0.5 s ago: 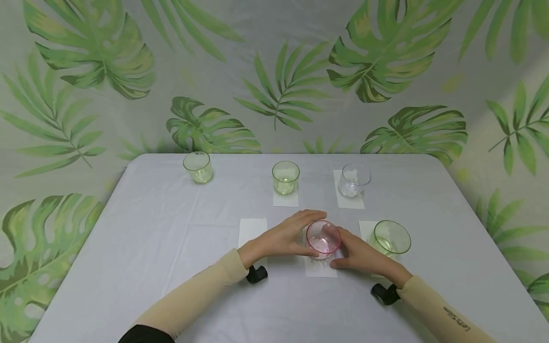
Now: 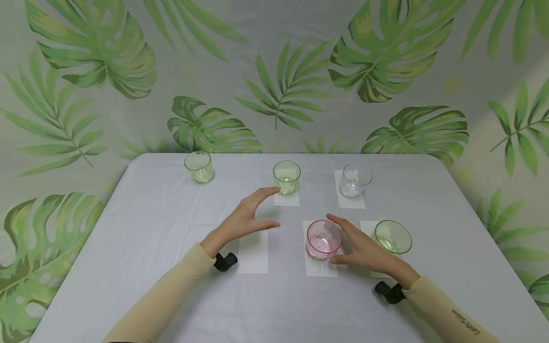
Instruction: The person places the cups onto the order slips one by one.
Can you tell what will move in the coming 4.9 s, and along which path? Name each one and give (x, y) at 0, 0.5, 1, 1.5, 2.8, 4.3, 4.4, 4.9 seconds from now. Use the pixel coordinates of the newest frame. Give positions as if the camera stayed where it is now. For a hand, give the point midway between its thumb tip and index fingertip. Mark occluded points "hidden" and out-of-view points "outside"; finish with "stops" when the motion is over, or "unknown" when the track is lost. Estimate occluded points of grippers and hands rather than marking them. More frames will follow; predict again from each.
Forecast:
light green glass cup: (199, 168) (199, 168) (199, 168) (199, 168) (199, 167) (203, 170) (204, 170) (211, 176)
left hand: (283, 205) (234, 183) (206, 173) (200, 167) (204, 161) (205, 165) (206, 166) (214, 171)
right hand: (331, 237) (322, 231) (303, 227) (279, 230) (263, 241) (265, 244) unknown

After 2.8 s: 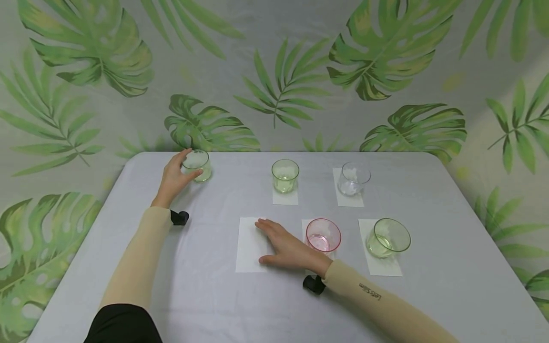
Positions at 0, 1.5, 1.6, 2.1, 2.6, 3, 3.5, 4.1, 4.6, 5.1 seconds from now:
light green glass cup: (197, 166) (200, 169) (202, 169) (209, 175) (217, 181) (225, 192) (232, 204) (243, 223) (248, 234) (248, 237)
left hand: (202, 160) (203, 164) (204, 165) (212, 170) (219, 178) (226, 188) (234, 200) (245, 219) (250, 231) (251, 234)

